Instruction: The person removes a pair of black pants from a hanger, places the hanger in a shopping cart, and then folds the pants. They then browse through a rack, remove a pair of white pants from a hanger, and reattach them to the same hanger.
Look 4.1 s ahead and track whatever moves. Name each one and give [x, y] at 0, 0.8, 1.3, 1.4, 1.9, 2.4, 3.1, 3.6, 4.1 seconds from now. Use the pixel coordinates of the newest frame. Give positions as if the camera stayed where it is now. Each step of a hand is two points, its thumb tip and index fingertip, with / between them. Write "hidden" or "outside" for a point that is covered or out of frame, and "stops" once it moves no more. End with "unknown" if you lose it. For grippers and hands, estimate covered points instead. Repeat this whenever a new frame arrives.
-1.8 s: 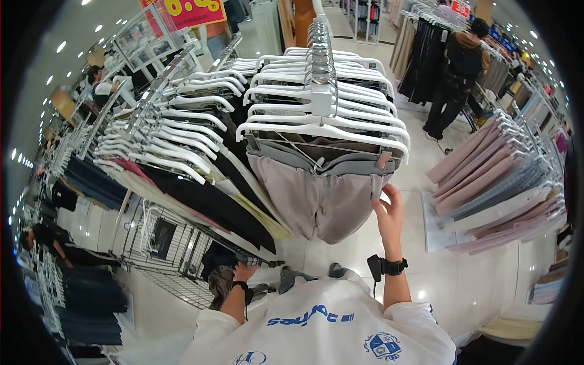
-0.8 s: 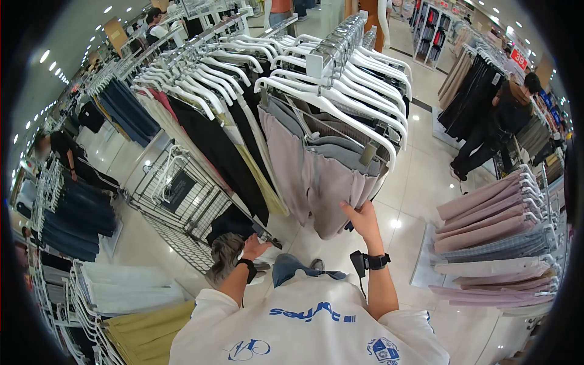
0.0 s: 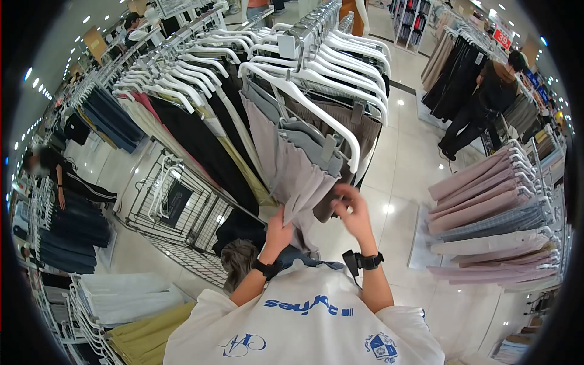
mauve pants with gray waistband on hanger: [297, 178] [279, 186] [292, 186] [296, 186] [298, 181] [287, 185] [287, 185] [289, 185] [299, 185]
brown pants on hanger: [351, 146] [341, 165] [338, 175] [333, 175] [307, 125] hidden hidden hidden hidden
dark navy pants on hanger: hidden hidden hidden [348, 183] [348, 183] [336, 178] [366, 171] [362, 171] [353, 187]
left hand: [289, 218]/[289, 208] [248, 216]/[250, 212] [275, 223]/[273, 215] [285, 226]/[283, 218] [290, 223]/[290, 216] [277, 223]/[277, 213] [275, 221]/[276, 208] [283, 221]/[283, 211] [299, 221]/[295, 219]
right hand: [332, 205]/[336, 190] [373, 181]/[370, 189] [333, 205]/[333, 212] [319, 211]/[322, 219] [310, 210]/[308, 204] [338, 167]/[338, 167] [395, 178]/[396, 191] [384, 185]/[386, 199] [359, 198]/[357, 206]

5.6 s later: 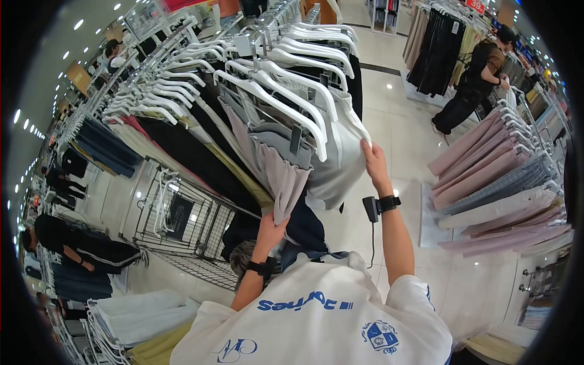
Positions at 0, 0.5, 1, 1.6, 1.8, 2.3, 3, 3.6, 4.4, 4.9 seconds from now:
mauve pants with gray waistband on hanger: [283, 175] [284, 176] [281, 177] [276, 175] [274, 173] [284, 164] [284, 164] [302, 150] [316, 130] [316, 130]
dark navy pants on hanger: [306, 226] [306, 224] [300, 228] [291, 230] [288, 232] [338, 188] [338, 188] [338, 188] hidden hidden
white pants: [339, 160] [346, 165] [339, 160] [331, 169] [331, 169] [351, 163] [380, 154] [392, 204] [377, 210] [284, 104]
white clip hanger: hidden hidden [304, 66] [304, 66] [295, 58] [292, 56] [350, 82] [425, 172] [464, 163] outside
left hand: [289, 215]/[285, 210] [289, 215]/[285, 211] [287, 215]/[284, 210] [290, 215]/[286, 210] [290, 217]/[286, 210] [275, 231]/[275, 228] [251, 176]/[243, 158] [297, 101]/[281, 61] [295, 131]/[283, 94] [250, 239]/[257, 227]
right hand: [363, 141]/[356, 146] [371, 141]/[362, 146] [362, 148]/[353, 153] [347, 72]/[346, 63] [317, 68]/[324, 60] [300, 64]/[314, 77] [397, 118]/[396, 127] [461, 211]/[469, 217] [512, 241]/[511, 235] [407, 99]/[396, 128]

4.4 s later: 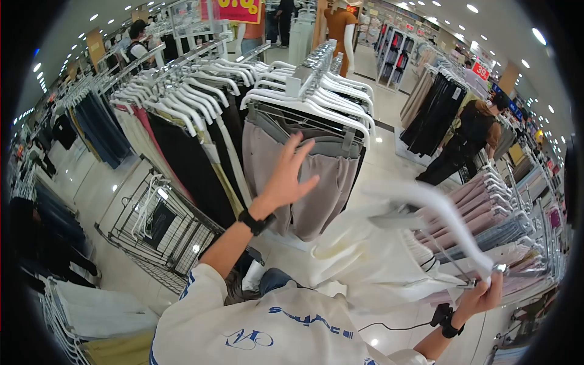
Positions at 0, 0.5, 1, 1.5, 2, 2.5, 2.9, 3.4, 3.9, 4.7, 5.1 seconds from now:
white pants: [370, 255] [304, 148] [191, 196] [196, 270] [204, 271] [213, 272] [219, 251] [202, 232] [219, 230] [231, 230] [219, 234]
white clip hanger: [452, 224] [398, 71] [221, 90] [178, 236] [187, 237] [200, 234] [209, 203] [202, 200] [215, 193] [235, 185] [254, 174]
left hand: [312, 176]/[311, 141] [248, 266]/[255, 256] [132, 264]/[144, 262] [160, 287]/[163, 291] [161, 270]/[153, 259] [158, 241]/[166, 237] [158, 217]/[171, 216] [161, 203]/[174, 204] [187, 207]/[195, 202] [206, 199]/[215, 199] [186, 196]/[196, 202]
right hand: [485, 282]/[484, 279] [425, 175]/[410, 194] [284, 170]/[286, 190] [214, 259]/[227, 267] [227, 261]/[240, 267] [241, 251]/[251, 259] [260, 225]/[265, 233] [259, 236]/[258, 229] [217, 200]/[216, 188] [238, 186]/[242, 184] [254, 177]/[258, 164]

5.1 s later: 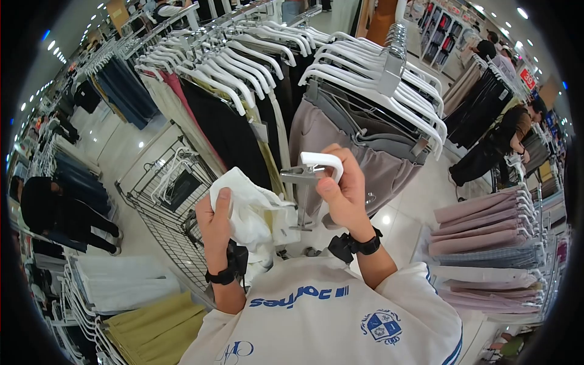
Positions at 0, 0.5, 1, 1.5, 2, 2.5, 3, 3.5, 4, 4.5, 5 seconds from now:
white pants: [254, 214] [288, 258] [284, 239] [275, 227] [264, 230] [261, 233] [253, 236] [239, 239] [230, 250] [257, 257] [295, 258]
white clip hanger: [315, 178] [257, 229] [247, 197] [238, 193] [239, 197] [283, 164] [282, 160] [273, 161] [262, 158] [275, 154] [304, 166]
left hand: [224, 188]/[235, 192] [287, 212]/[293, 210] [293, 216]/[296, 211] [273, 198]/[285, 199] [259, 205]/[267, 197] [224, 221]/[227, 211] [196, 218]/[200, 213] [178, 233]/[177, 218] [172, 247]/[176, 236] [198, 261]/[203, 263] [229, 277]/[226, 271]
right hand: [315, 182]/[319, 164] [241, 256]/[229, 227] [284, 236]/[281, 212] [307, 229]/[313, 208] [308, 217]/[316, 208] [344, 197]/[350, 192] [348, 195]/[351, 193] [339, 199]/[343, 199] [336, 193]/[339, 193] [359, 184]/[357, 185] [381, 196]/[379, 190]

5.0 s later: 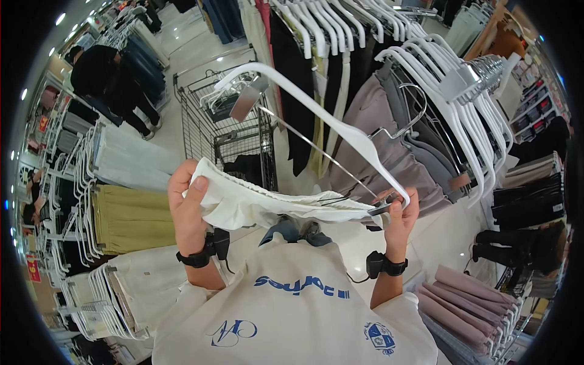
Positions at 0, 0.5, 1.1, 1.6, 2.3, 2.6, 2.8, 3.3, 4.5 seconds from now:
white pants: [274, 203] [279, 203] [184, 150] [134, 134] [171, 143] [169, 147] [174, 152] [179, 161] [175, 181]
white clip hanger: [339, 130] [347, 135] [334, 63] [262, 43] [217, 116] [200, 123] [205, 131] [190, 146] [193, 162]
left hand: [202, 179]/[207, 176] [201, 167]/[208, 147] [114, 117]/[126, 105] [104, 106]/[117, 100] [160, 115]/[165, 115] [159, 124]/[171, 113] [160, 123]/[175, 119] [168, 129]/[180, 133] [183, 155]/[188, 160]
right hand: [395, 202]/[397, 198] [404, 213]/[405, 207] [366, 163]/[366, 161] [294, 131]/[299, 128] [246, 160]/[251, 162] [249, 166]/[252, 167] [248, 178]/[253, 177] [236, 194]/[240, 190] [189, 166]/[200, 150]

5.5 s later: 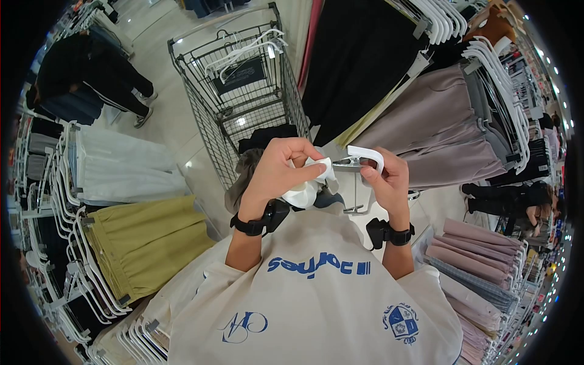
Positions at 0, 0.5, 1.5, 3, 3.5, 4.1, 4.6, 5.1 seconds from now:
white pants: [306, 187] [308, 187] [304, 185] [306, 178] [307, 180] [316, 187] [308, 172] [302, 169]
white clip hanger: [363, 173] [365, 172] [359, 170] [352, 165] [352, 166] [346, 158] [332, 125] [321, 109]
left hand: [322, 168]/[320, 163] [324, 173]/[323, 166] [320, 169]/[317, 164] [317, 158]/[316, 159] [324, 155]/[322, 151] [335, 170]/[335, 158] [313, 150]/[311, 139] [271, 142]/[268, 130]
right hand: [360, 170]/[362, 162] [360, 168]/[362, 158] [353, 165]/[355, 155] [348, 160]/[352, 156] [347, 163]/[354, 157] [345, 159]/[362, 146] [332, 187]/[338, 171] [357, 172]/[350, 164]

